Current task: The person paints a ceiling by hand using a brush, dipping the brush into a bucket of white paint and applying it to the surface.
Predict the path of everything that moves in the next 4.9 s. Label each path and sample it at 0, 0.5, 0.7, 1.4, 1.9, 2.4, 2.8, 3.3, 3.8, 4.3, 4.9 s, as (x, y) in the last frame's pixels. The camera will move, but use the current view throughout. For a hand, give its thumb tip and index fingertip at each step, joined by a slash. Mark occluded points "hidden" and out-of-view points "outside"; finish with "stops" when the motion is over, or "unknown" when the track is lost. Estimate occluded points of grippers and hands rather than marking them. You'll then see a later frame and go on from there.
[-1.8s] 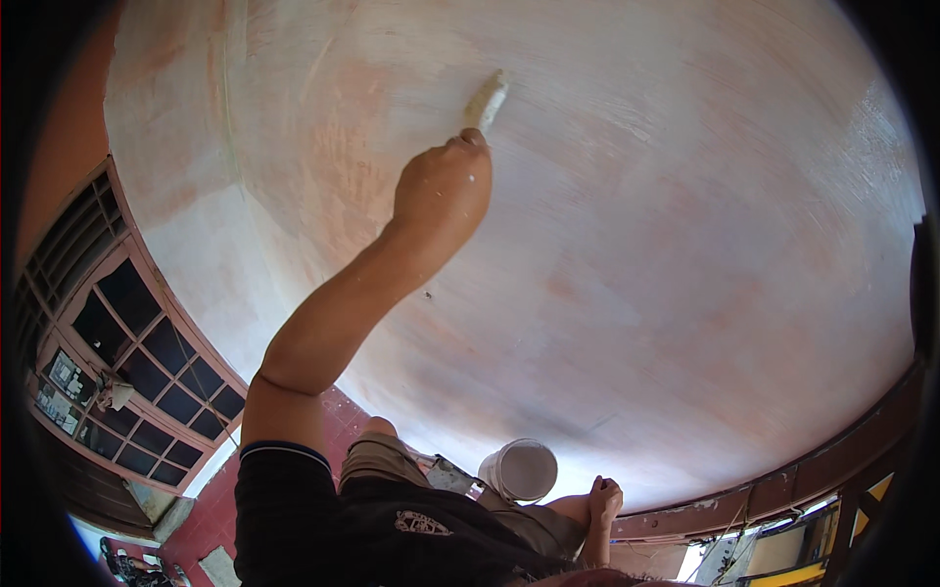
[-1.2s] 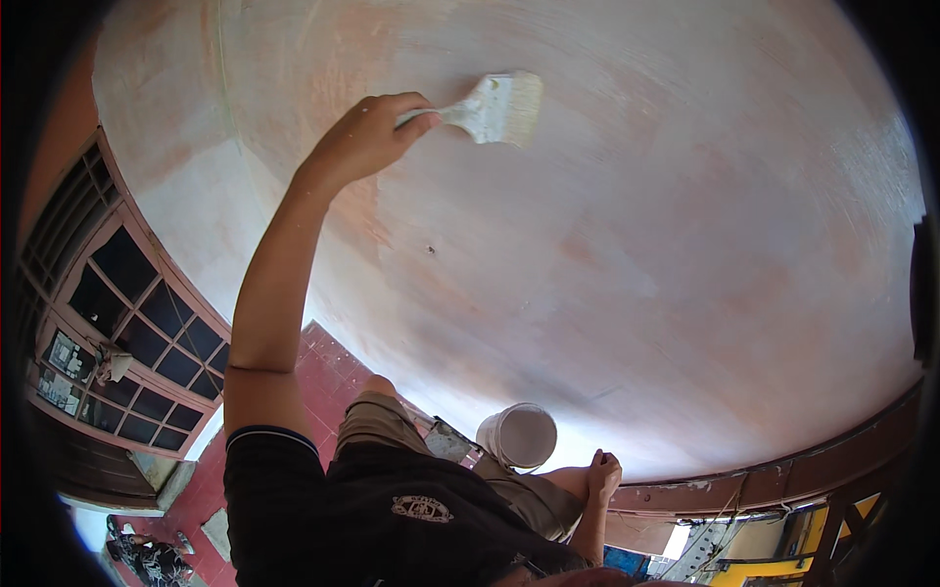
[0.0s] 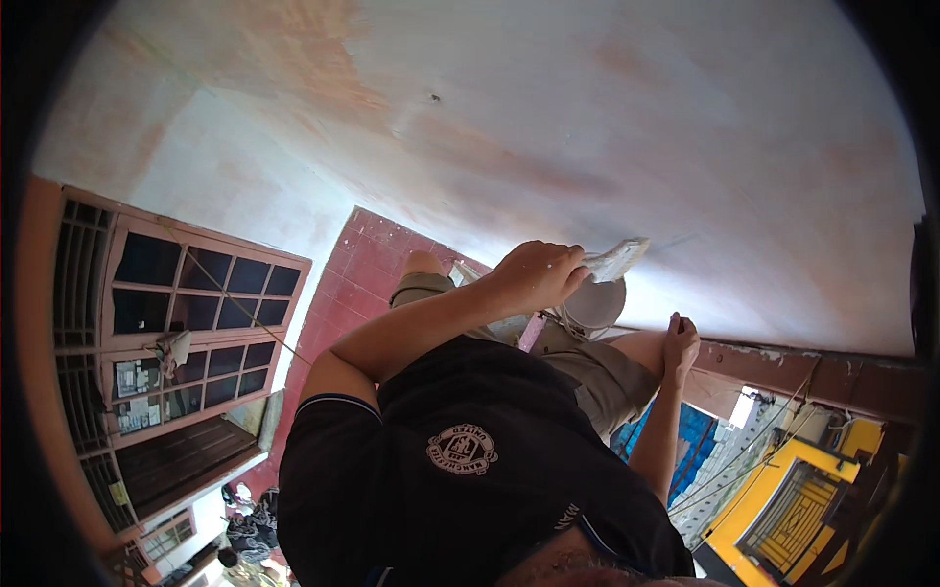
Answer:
wide white paintbrush: (607, 264) (591, 290) (583, 301) (572, 303) (581, 294) (583, 282) (592, 282) (457, 186) (371, 126) (298, 108) (414, 135)
left hand: (584, 271)/(572, 262) (590, 285)/(576, 281) (582, 298)/(580, 286) (571, 302)/(575, 290) (583, 288)/(570, 280) (570, 267)/(562, 274) (570, 271)/(573, 274) (431, 203)/(433, 190) (354, 146)/(352, 138) (296, 122)/(292, 121) (414, 171)/(403, 160)

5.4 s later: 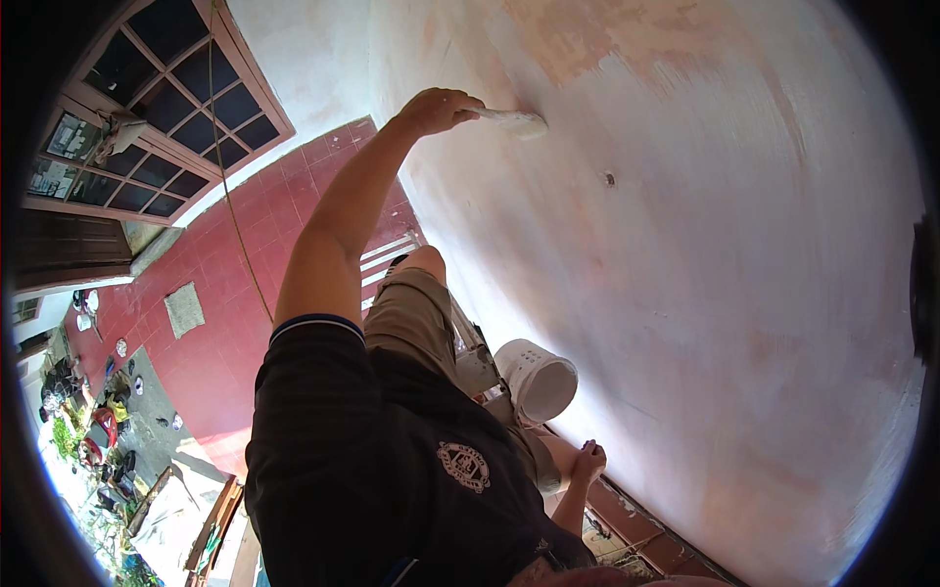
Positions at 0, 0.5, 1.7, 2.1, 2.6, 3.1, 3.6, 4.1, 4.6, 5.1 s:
wide white paintbrush: (510, 120) (460, 65) (466, 105) (525, 209) (498, 173) (495, 153) (565, 295) (458, 86) (582, 274) (539, 161)
left hand: (477, 113)/(481, 104) (444, 79)/(438, 76) (451, 126)/(445, 118) (511, 247)/(504, 235) (465, 172)/(471, 165) (489, 185)/(481, 180) (532, 293)/(538, 283) (448, 113)/(443, 105) (551, 309)/(548, 286) (509, 153)/(512, 141)

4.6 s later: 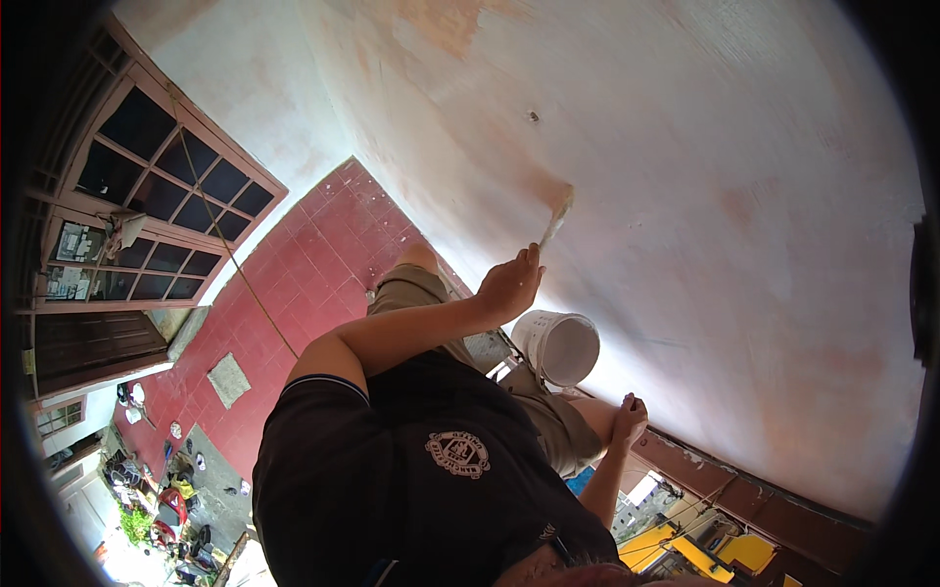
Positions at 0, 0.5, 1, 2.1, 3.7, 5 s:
wide white paintbrush: (555, 222) (479, 133) (360, 36) (438, 48) (355, 8) (396, 38)
left hand: (536, 264)/(526, 243) (449, 135)/(450, 125) (352, 50)/(347, 55) (405, 51)/(401, 47) (349, 24)/(340, 29) (374, 51)/(367, 53)

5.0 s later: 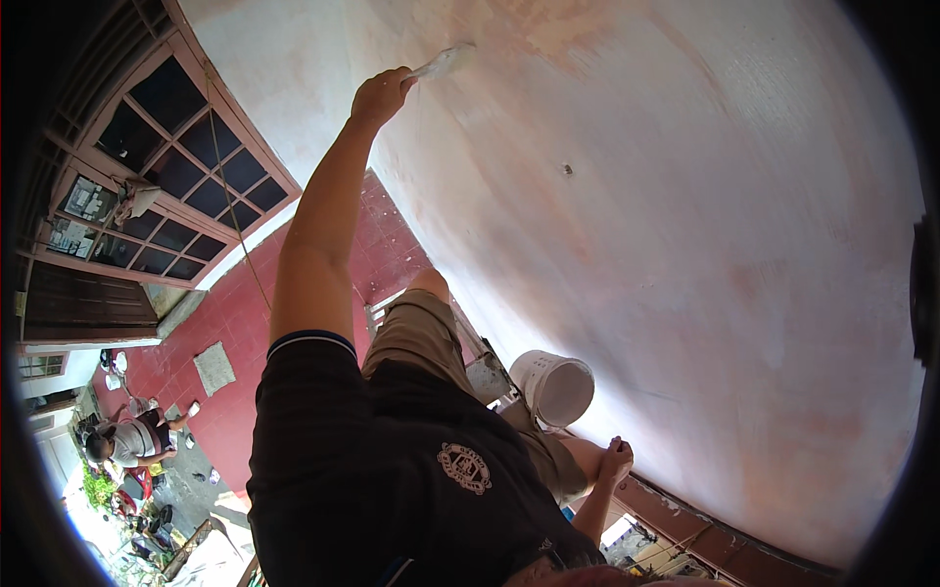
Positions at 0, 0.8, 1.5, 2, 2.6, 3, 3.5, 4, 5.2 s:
wide white paintbrush: (438, 63) (506, 218) (408, 99) (496, 198) (569, 375) (561, 382) (543, 387) (539, 389) (555, 390)
left hand: (415, 73)/(407, 73) (475, 222)/(474, 209) (407, 115)/(401, 115) (483, 224)/(477, 219) (558, 367)/(555, 359) (565, 378)/(550, 370) (557, 377)/(545, 374) (541, 392)/(539, 379) (561, 388)/(544, 380)

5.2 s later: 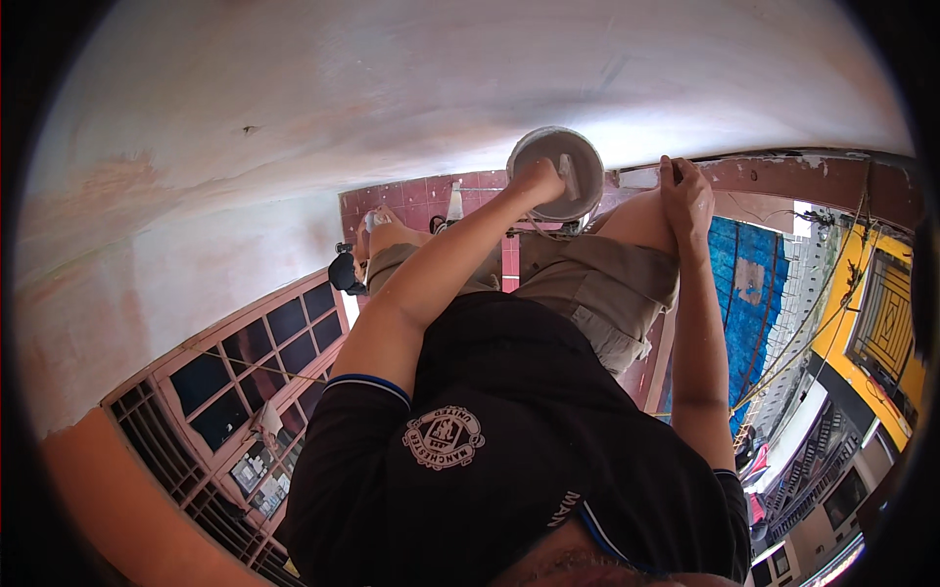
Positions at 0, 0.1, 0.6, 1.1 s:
left hand: (565, 169)/(547, 180) (564, 175)/(547, 178) (541, 175)/(533, 183) (536, 177)/(538, 186)

